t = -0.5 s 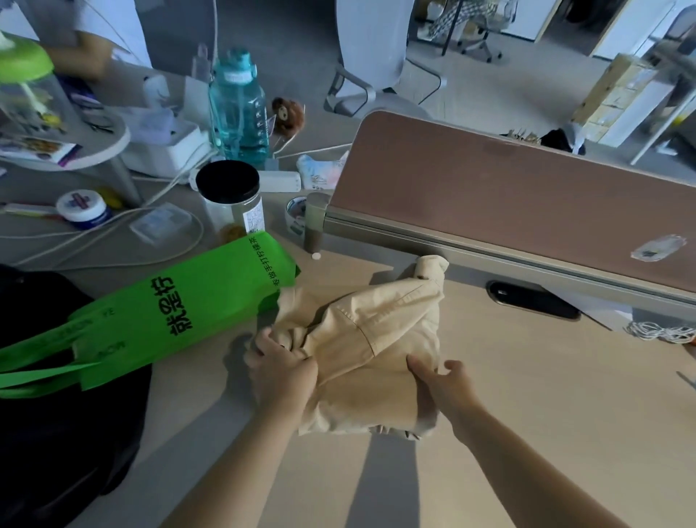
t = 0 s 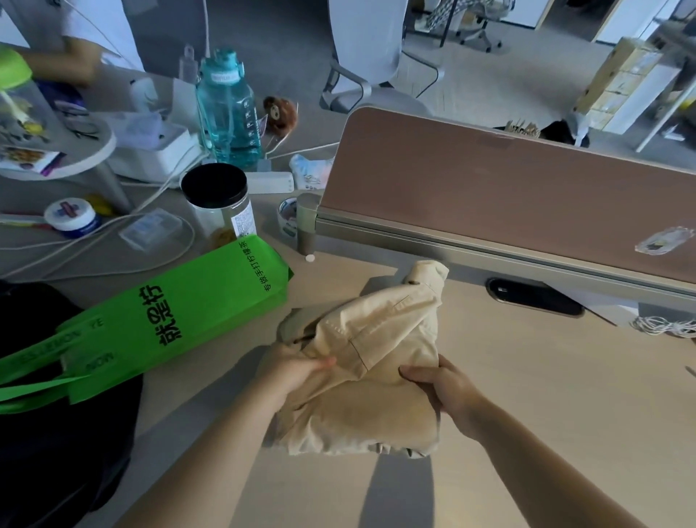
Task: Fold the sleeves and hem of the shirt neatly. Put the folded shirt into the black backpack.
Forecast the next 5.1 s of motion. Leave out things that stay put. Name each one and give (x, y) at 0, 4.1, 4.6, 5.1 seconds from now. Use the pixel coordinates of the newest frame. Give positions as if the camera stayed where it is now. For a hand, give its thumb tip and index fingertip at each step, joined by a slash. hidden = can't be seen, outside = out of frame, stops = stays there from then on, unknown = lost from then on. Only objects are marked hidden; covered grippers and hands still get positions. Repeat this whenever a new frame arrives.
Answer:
beige shirt: (364, 370) outside outside outside
black backpack: (57, 425) outside outside outside
left hand: (340, 354)/(308, 350) outside outside outside
right hand: (397, 371)/(402, 356) outside unknown

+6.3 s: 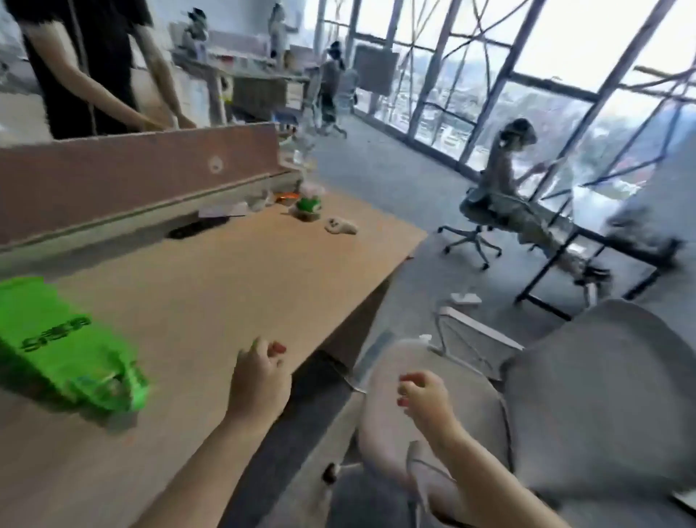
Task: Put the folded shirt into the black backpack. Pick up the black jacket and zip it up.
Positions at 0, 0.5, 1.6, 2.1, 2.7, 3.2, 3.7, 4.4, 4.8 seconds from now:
grey office chair: (522, 425) (522, 425) (511, 457) (459, 512) (379, 501) (321, 467) (323, 446) hidden hidden
left hand: (278, 361)/(284, 357) outside/(671, 389) (577, 486)/(550, 466) outside outside (312, 518)/outside (293, 502)/outside unknown
right hand: (404, 391)/(394, 387) outside outside/(689, 511) outside/(662, 526) (526, 465)/(517, 464) (416, 401)/(416, 407) (401, 387)/(398, 393) unknown

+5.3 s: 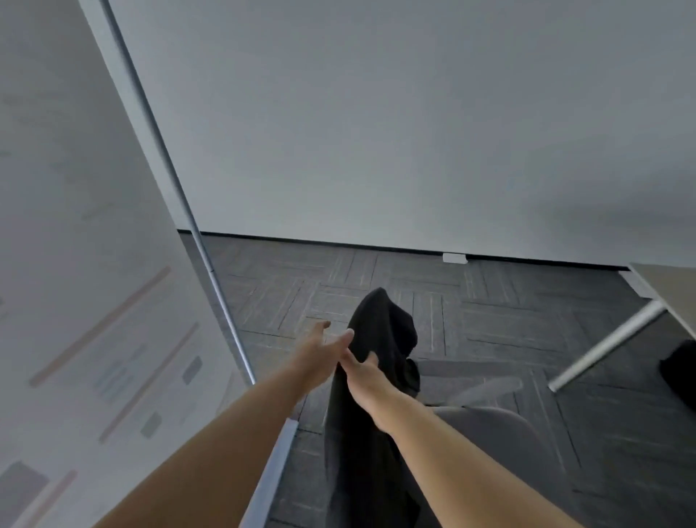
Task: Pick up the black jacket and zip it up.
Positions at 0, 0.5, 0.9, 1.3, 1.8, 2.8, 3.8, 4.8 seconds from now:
black zip jacket: (372, 414) (385, 387) (407, 381) (392, 184) outside outside outside outside
left hand: (351, 330)/(331, 321) (383, 296)/(376, 281) (395, 303)/(415, 284) outside outside unknown
right hand: (343, 343)/(375, 354) (387, 360)/(368, 376) (438, 317)/(422, 321) outside unknown

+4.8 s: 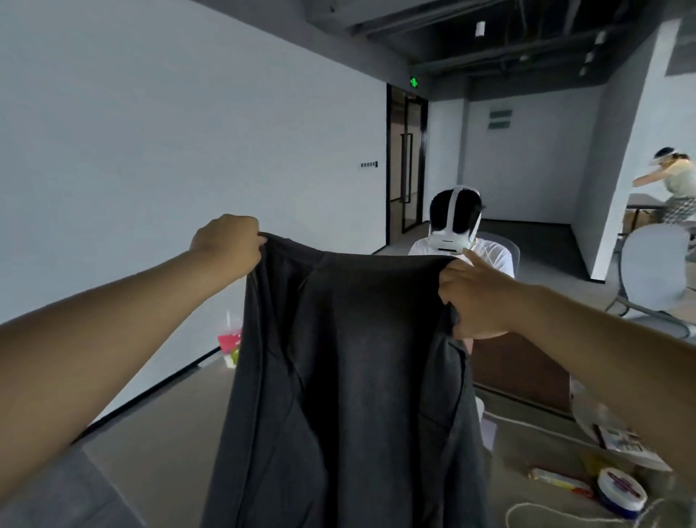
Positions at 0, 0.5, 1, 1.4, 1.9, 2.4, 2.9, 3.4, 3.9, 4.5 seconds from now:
black zip jacket: (353, 392) (362, 467) (351, 471) (348, 463) (354, 460) (358, 458) (363, 485) (359, 479) (364, 497) (382, 459)
left hand: (253, 236)/(245, 247) (328, 453)/(321, 451) (314, 451)/(312, 437) (306, 439)/(316, 429) (309, 474)/(328, 457) (333, 437)/(337, 433) (294, 503)/(293, 493) (308, 467)/(309, 464) (311, 471)/(308, 467) (350, 425)/(347, 380)
right hand: (447, 327)/(441, 301) (384, 502)/(411, 492) (389, 484)/(396, 492) (406, 471)/(412, 471) (385, 437)/(405, 444) (409, 423)/(410, 423) (371, 520)/(375, 518) (430, 457)/(425, 456) (402, 508)/(421, 488) (429, 403)/(429, 422)

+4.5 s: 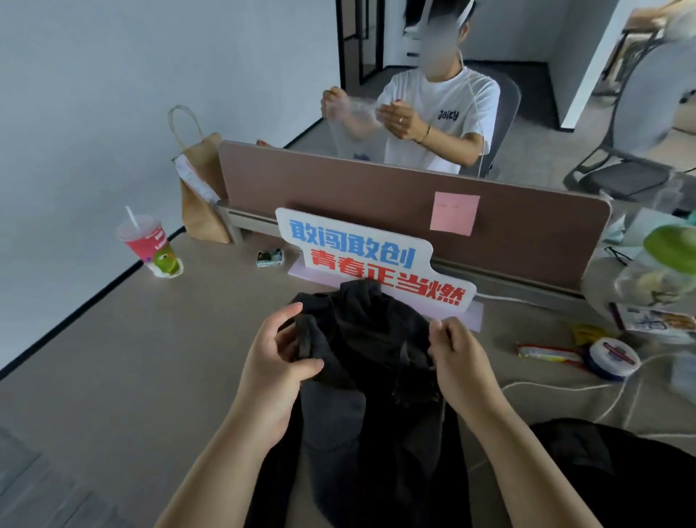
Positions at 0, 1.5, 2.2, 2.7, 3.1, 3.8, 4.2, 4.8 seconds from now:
black zip jacket: (370, 408) (258, 402) (267, 389) (265, 386) (278, 387) (258, 385) (263, 390) (271, 398)
left hand: (320, 366)/(308, 306) (285, 299)/(304, 299) (294, 303)/(296, 336) (291, 298)/(294, 337) (291, 295)/(315, 299) (270, 291)/(299, 315) (292, 304)/(297, 334) (304, 323)/(319, 304)
right hand: (431, 320)/(432, 346) (238, 273)/(232, 286) (301, 296)/(264, 295) (285, 284)/(273, 299) (313, 272)/(300, 279) (289, 258)/(269, 270) (305, 265)/(278, 272) (292, 299)/(277, 293)

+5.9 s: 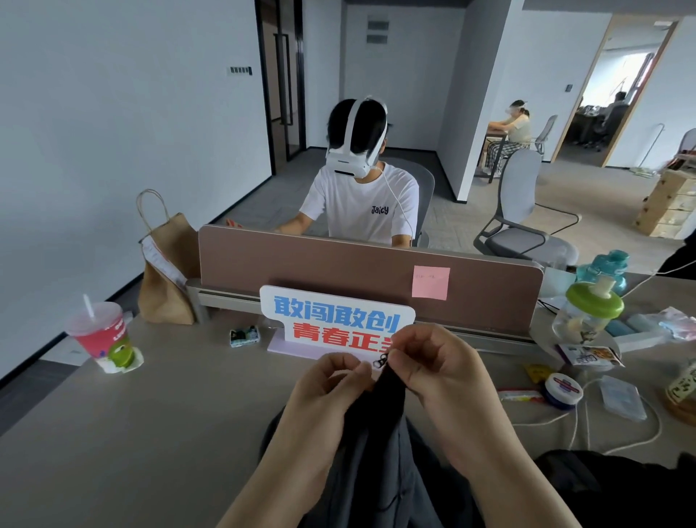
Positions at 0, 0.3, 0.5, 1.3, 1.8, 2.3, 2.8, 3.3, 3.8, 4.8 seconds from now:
black zip jacket: (381, 463) (388, 455) (392, 466) (379, 480) (384, 484) (386, 508) (386, 514) (387, 509) (391, 484) (396, 488)
left hand: (383, 371)/(369, 378) (387, 391)/(384, 365) (407, 391)/(405, 380) (346, 373)/(365, 343) (349, 339)/(346, 358) (363, 359)/(391, 364) (361, 358)/(384, 357) (364, 367)/(383, 358) (385, 373)/(397, 363) (389, 379)/(413, 365)
right hand: (386, 358)/(387, 349) (424, 350)/(411, 322) (400, 346)/(413, 330) (401, 350)/(398, 360) (415, 342)/(417, 367) (416, 366)/(411, 380) (413, 376)/(407, 394) (392, 384)/(383, 352) (410, 364)/(397, 348) (408, 357)/(397, 347)

